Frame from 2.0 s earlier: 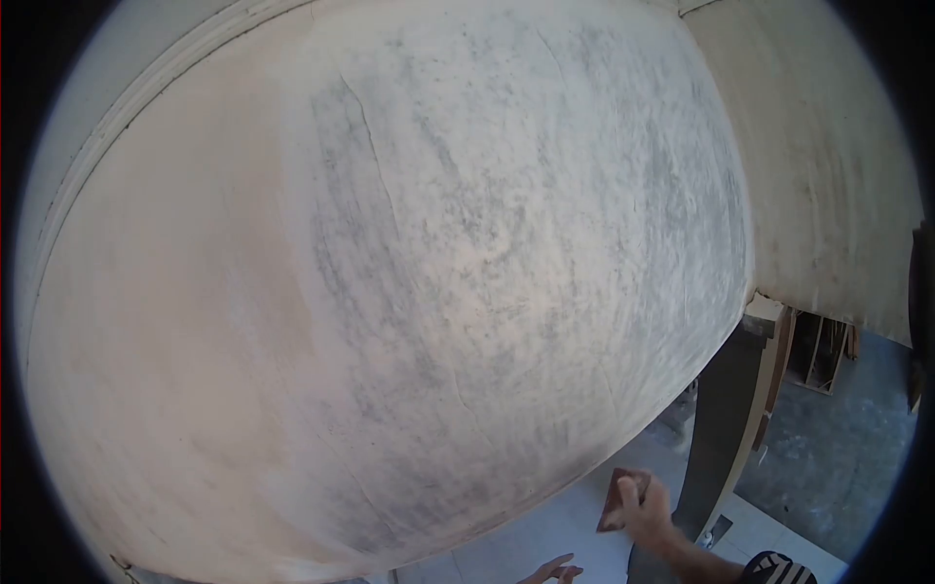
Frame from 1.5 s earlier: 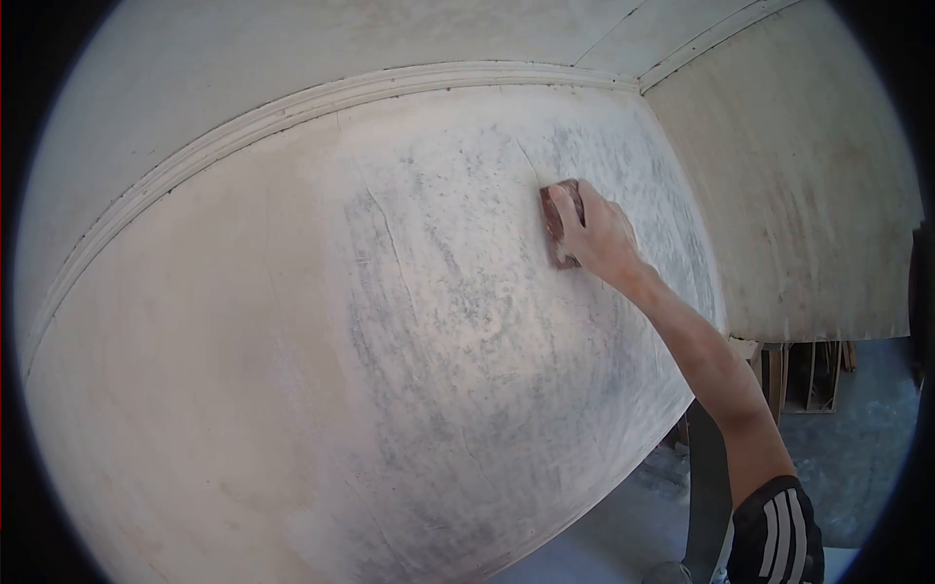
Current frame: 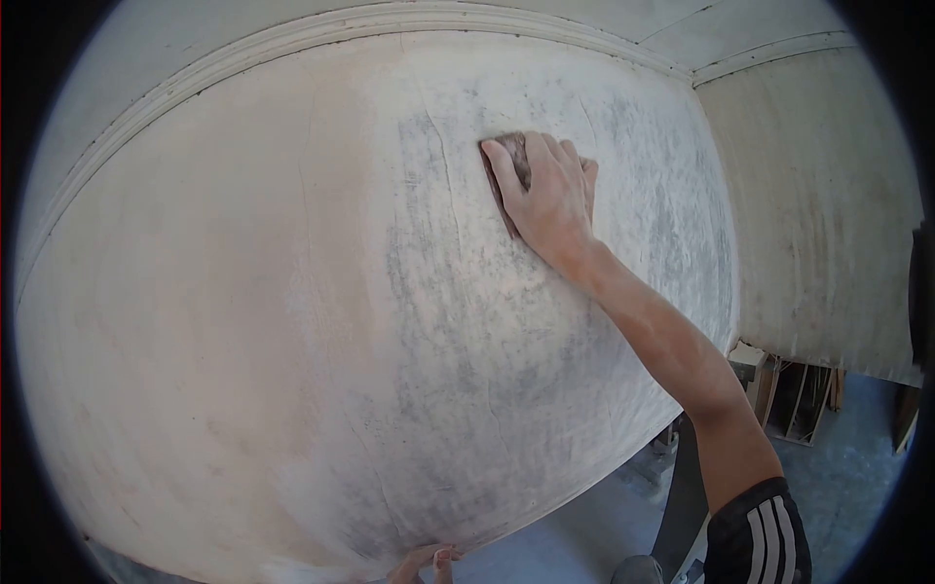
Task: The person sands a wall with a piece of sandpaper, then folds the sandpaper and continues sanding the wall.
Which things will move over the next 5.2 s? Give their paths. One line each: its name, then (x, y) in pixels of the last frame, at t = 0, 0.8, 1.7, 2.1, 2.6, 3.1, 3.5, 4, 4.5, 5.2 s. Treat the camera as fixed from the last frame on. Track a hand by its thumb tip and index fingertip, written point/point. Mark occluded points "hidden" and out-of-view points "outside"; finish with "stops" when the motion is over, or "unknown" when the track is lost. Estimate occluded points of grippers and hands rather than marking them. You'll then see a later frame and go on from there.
folded reddish-brown sandpaper: (511, 175) (471, 180) (530, 203) (557, 222) (561, 199) (552, 181) (516, 192) (507, 333) (515, 485) (506, 564)
left hand: (443, 551)/(444, 547) (444, 554)/(447, 552) (450, 557)/(454, 555) (448, 554)/(458, 560) (447, 550)/(460, 559) (444, 552)/(459, 561) (445, 552)/(459, 562) (457, 563)/(465, 567) (494, 566)/(491, 556) (499, 573)/(498, 562)
right hand: (491, 138)/(510, 148) (450, 147)/(472, 152) (508, 161)/(522, 162) (529, 188)/(543, 187) (527, 169)/(541, 164) (526, 156)/(542, 156) (488, 156)/(508, 161) (480, 318)/(507, 323) (500, 481)/(523, 478) (527, 558)/(517, 545)

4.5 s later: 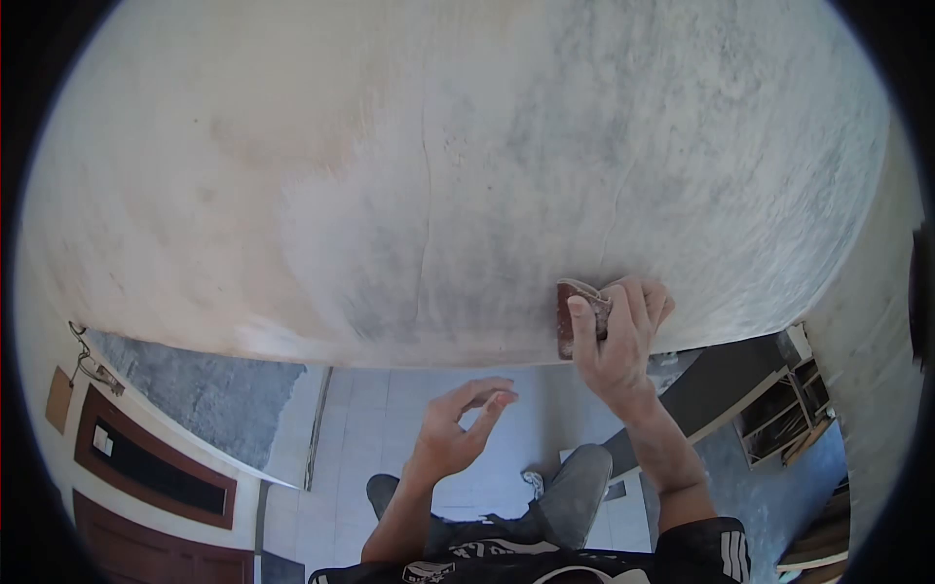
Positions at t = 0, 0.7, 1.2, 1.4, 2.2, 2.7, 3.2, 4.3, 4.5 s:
folded reddish-brown sandpaper: (583, 315) (510, 403) (503, 426) (498, 426) (498, 423) (507, 420) (471, 410) (427, 79) (438, 53)
left hand: (502, 403)/(503, 388) (499, 410)/(502, 394) (492, 416)/(501, 411) (489, 416)/(495, 408) (498, 434)/(491, 412) (504, 444)/(489, 406) (463, 417)/(452, 391) (462, 14)/(403, 79) outside/(412, 57)
right hand: (569, 301)/(595, 312) (537, 407)/(535, 386) (529, 432)/(535, 419) (525, 432)/(531, 420) (526, 417)/(524, 417) (523, 426)/(526, 407) (491, 440)/(488, 401) (473, 486)/(467, 473) (476, 490)/(471, 479)

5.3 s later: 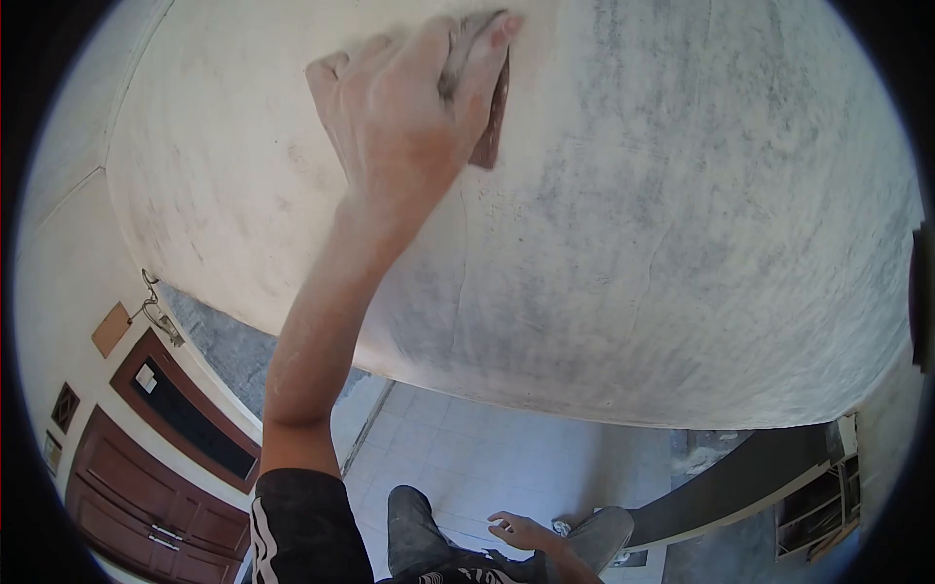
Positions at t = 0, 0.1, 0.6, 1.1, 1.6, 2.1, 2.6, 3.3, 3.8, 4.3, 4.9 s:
folded reddish-brown sandpaper: (481, 88) (487, 50) (497, 72) (499, 147) (493, 46) (506, 32) (546, 189) (539, 202) (482, 163) (498, 150) (509, 307)
left hand: (504, 37)/(457, 61) outside/(455, 28) (523, 30)/(480, 54) (533, 84)/(477, 103) (520, 11)/(461, 44) outside/(489, 17) (564, 113)/(507, 143) (553, 134)/(510, 134) (515, 120)/(476, 129) (527, 107)/(488, 110) (518, 295)/(496, 294)
right hand: (489, 529)/(490, 519) (489, 528)/(489, 518) (490, 527)/(491, 517) (481, 550)/(484, 548) (484, 549)/(484, 550) (486, 543)/(487, 545) (487, 542)/(486, 541) (489, 540)/(489, 540) (489, 541)/(487, 539) (492, 543)/(488, 540) (498, 533)/(496, 525)

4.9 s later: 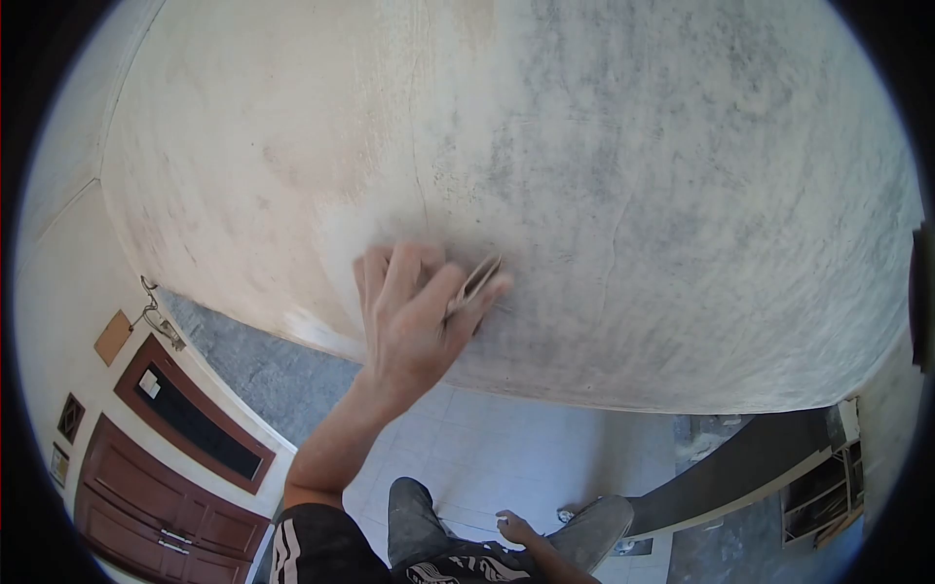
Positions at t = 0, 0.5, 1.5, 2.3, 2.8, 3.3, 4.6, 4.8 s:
folded reddish-brown sandpaper: (473, 289) (471, 417) (492, 481) (545, 432) (521, 30) (507, 132) (516, 121) (505, 146)
left hand: (482, 277)/(460, 277) (477, 405)/(475, 395) (470, 467)/(477, 458) (490, 464)/(493, 459) (481, 441)/(485, 437) (474, 440)/(480, 440) (490, 453)/(493, 455) (486, 453)/(490, 456)
right hand: (496, 523)/(495, 515) (497, 451)/(499, 428) (484, 459)/(480, 480) (526, 417)/(539, 423) (469, 22)/(540, 32) (463, 81)/(510, 82) (469, 97)/(525, 117) (468, 125)/(525, 137)

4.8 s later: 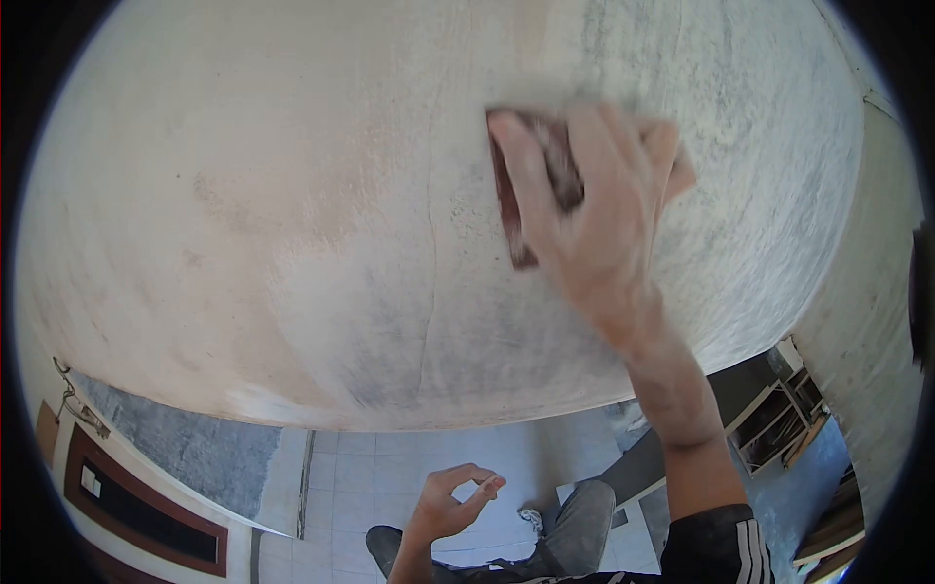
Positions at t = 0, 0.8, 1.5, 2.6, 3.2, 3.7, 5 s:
folded reddish-brown sandpaper: (535, 178) (523, 138) (538, 130) (559, 158) (546, 154) (582, 181) (522, 332)
left hand: (494, 483)/(499, 484) (498, 475)/(500, 477) (507, 479)/(509, 481) (500, 493)/(501, 495) (511, 492)/(514, 492) (544, 507)/(545, 505) (497, 503)/(498, 503)
right hand: (494, 154)/(551, 168) (483, 139)/(559, 103) (504, 121)/(576, 92) (515, 135)/(586, 136) (518, 136)/(583, 134) (548, 157)/(613, 150) (498, 288)/(554, 291)

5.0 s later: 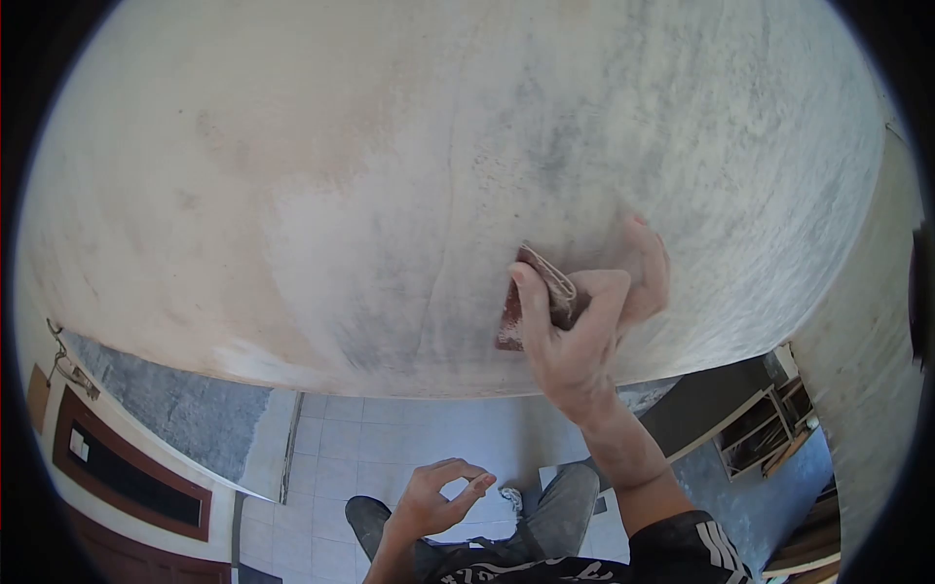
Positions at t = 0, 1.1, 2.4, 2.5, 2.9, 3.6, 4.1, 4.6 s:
folded reddish-brown sandpaper: (538, 299) (487, 248) (572, 217) (574, 246) (614, 276) (644, 283) (577, 404) (488, 481)
left hand: (488, 481)/(489, 480) (479, 486)/(476, 485) (481, 484)/(480, 484) (486, 485)/(486, 484) (480, 480)/(480, 484) (473, 482)/(472, 488) (480, 491)/(476, 491) (494, 502)/(475, 473)
right hand: (515, 250)/(575, 258) (458, 200)/(520, 207) (547, 228)/(599, 229) (553, 228)/(604, 229) (603, 252)/(645, 245) (627, 275)/(669, 270) (573, 395)/(598, 403) (479, 472)/(494, 471)

